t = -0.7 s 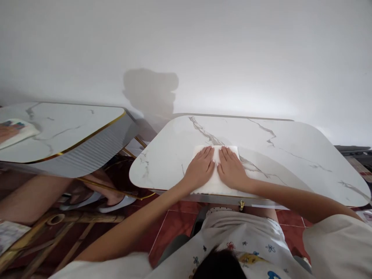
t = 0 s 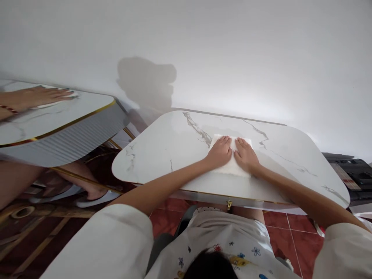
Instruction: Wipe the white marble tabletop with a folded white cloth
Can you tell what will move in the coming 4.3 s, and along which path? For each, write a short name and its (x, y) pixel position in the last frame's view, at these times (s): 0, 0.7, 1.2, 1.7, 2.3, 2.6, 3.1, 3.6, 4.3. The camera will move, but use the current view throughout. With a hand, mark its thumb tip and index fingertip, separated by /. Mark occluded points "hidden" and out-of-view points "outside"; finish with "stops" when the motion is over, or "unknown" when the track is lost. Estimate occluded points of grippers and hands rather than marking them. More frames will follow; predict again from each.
folded white cloth: (232, 154) (229, 124) (228, 126) (221, 163) (249, 179) (251, 153) (243, 126) (243, 127) (242, 173)
left hand: (230, 148)/(232, 140) (226, 116)/(230, 118) (227, 121)/(229, 117) (220, 156)/(222, 145) (250, 172)/(249, 156) (251, 146)/(249, 136) (243, 119)/(244, 117) (244, 121)/(245, 118) (244, 167)/(243, 153)
right hand: (235, 151)/(235, 140) (232, 118)/(230, 117) (231, 123)/(232, 117) (223, 159)/(226, 146) (253, 173)/(251, 158) (254, 147)/(251, 139) (248, 121)/(245, 119) (248, 122)/(246, 119) (247, 168)/(246, 154)

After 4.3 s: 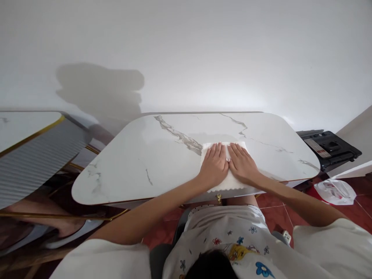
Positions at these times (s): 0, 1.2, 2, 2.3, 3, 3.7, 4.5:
folded white cloth: (226, 166) (233, 121) (237, 135) (245, 162) (259, 146) (242, 119) (251, 144)
left hand: (226, 160)/(224, 146) (234, 116)/(233, 111) (238, 130)/(235, 122) (247, 157)/(244, 144) (260, 139)/(256, 130) (243, 113)/(243, 112) (252, 139)/(250, 130)
right hand: (230, 160)/(227, 146) (237, 116)/(233, 111) (240, 130)/(237, 123) (250, 156)/(245, 144) (261, 139)/(256, 131) (245, 113)/(241, 111) (254, 138)/(249, 130)

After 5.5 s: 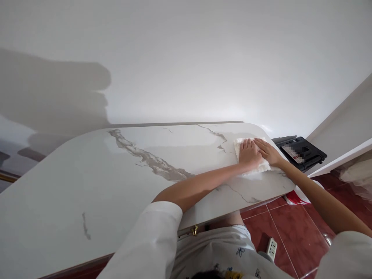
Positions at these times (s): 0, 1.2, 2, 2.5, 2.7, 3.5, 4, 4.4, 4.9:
folded white cloth: (253, 156) (245, 145) (272, 176) (267, 151) (258, 139) (226, 130) (175, 135) (123, 139) (72, 157)
left hand: (257, 150)/(253, 141) (248, 142)/(245, 133) (279, 172)/(271, 157) (271, 147)/(267, 138) (261, 136)/(258, 128) (227, 127)/(227, 120) (173, 132)/(177, 123) (117, 129)/(127, 124) (64, 149)/(84, 140)
right hand: (257, 149)/(252, 141) (249, 140)/(245, 133) (277, 169)/(269, 156) (270, 145)/(263, 138) (261, 133)/(256, 128) (228, 125)/(225, 121) (177, 129)/(177, 123) (119, 133)/(128, 124) (59, 152)/(81, 137)

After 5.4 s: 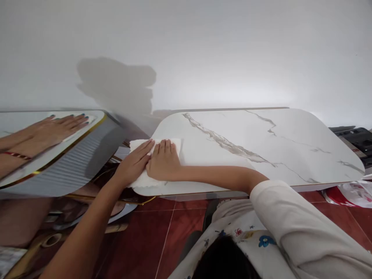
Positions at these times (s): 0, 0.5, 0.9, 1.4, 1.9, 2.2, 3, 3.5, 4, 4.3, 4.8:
folded white cloth: (154, 162) (174, 178) (182, 142) (186, 121) (187, 118) (186, 127) (187, 177) (207, 137) (205, 117) (204, 115) (205, 128)
left hand: (150, 154)/(155, 142) (170, 168)/(176, 153) (180, 135)/(183, 127) (183, 115)/(185, 109) (183, 112)/(186, 107) (184, 121)/(187, 114) (184, 165)/(185, 153) (205, 130)/(206, 122) (201, 110)/(207, 108) (202, 109)/(206, 106) (203, 122)/(205, 116)
right hand: (148, 160)/(159, 143) (172, 175)/(178, 155) (181, 138)/(184, 129) (184, 117)/(186, 110) (185, 114)/(187, 109) (185, 124)/(188, 116) (187, 172)/(186, 154) (208, 132)/(207, 124) (206, 110)/(206, 110) (206, 109)/(206, 110) (206, 124)/(207, 116)

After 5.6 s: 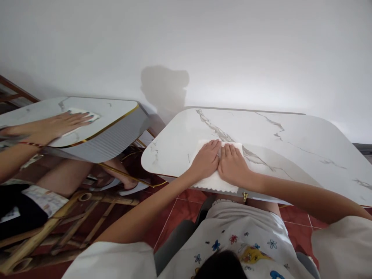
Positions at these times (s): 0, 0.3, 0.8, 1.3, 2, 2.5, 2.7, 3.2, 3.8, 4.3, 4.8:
folded white cloth: (219, 165) (227, 143) (229, 117) (230, 113) (226, 146) (235, 168) (242, 160) (243, 121) (243, 115) (243, 124) (242, 163)
left hand: (216, 154)/(222, 142) (225, 134)/(230, 127) (227, 111)/(232, 108) (227, 107)/(231, 106) (225, 136)/(229, 129) (234, 159)/(238, 147) (243, 151)/(246, 140) (242, 114)/(247, 114) (242, 107)/(245, 112) (243, 116)/(246, 117) (242, 154)/(246, 142)
right hand: (218, 160)/(221, 145) (229, 138)/(229, 129) (231, 113)/(229, 108) (232, 108)/(231, 109) (228, 140)/(230, 130) (239, 163)/(240, 149) (247, 155)/(246, 142) (246, 115)/(243, 114) (246, 108)/(243, 110) (246, 118)/(244, 114) (246, 156)/(245, 143)

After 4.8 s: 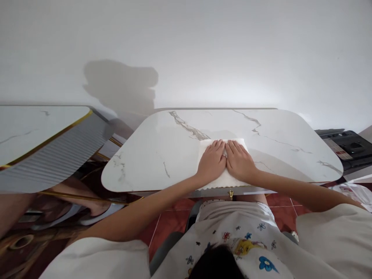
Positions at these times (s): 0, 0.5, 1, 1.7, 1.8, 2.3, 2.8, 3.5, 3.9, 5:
folded white cloth: (224, 163) (245, 153) (234, 119) (233, 116) (232, 118) (233, 152) (254, 160) (243, 117) (242, 114) (252, 166)
left hand: (222, 153)/(225, 141) (246, 147)/(248, 135) (234, 111)/(238, 111) (232, 108)/(236, 109) (232, 111)/(237, 110) (232, 145)/(236, 136) (253, 150)/(254, 137) (244, 110)/(247, 110) (243, 106)/(246, 108) (253, 158)/(253, 145)
right hand: (227, 155)/(224, 142) (250, 147)/(246, 136) (236, 113)/(233, 111) (235, 109)/(232, 108) (235, 112)/(233, 109) (235, 146)/(234, 135) (257, 151)/(253, 139) (246, 111)/(241, 109) (245, 107)/(241, 108) (256, 159)/(251, 146)

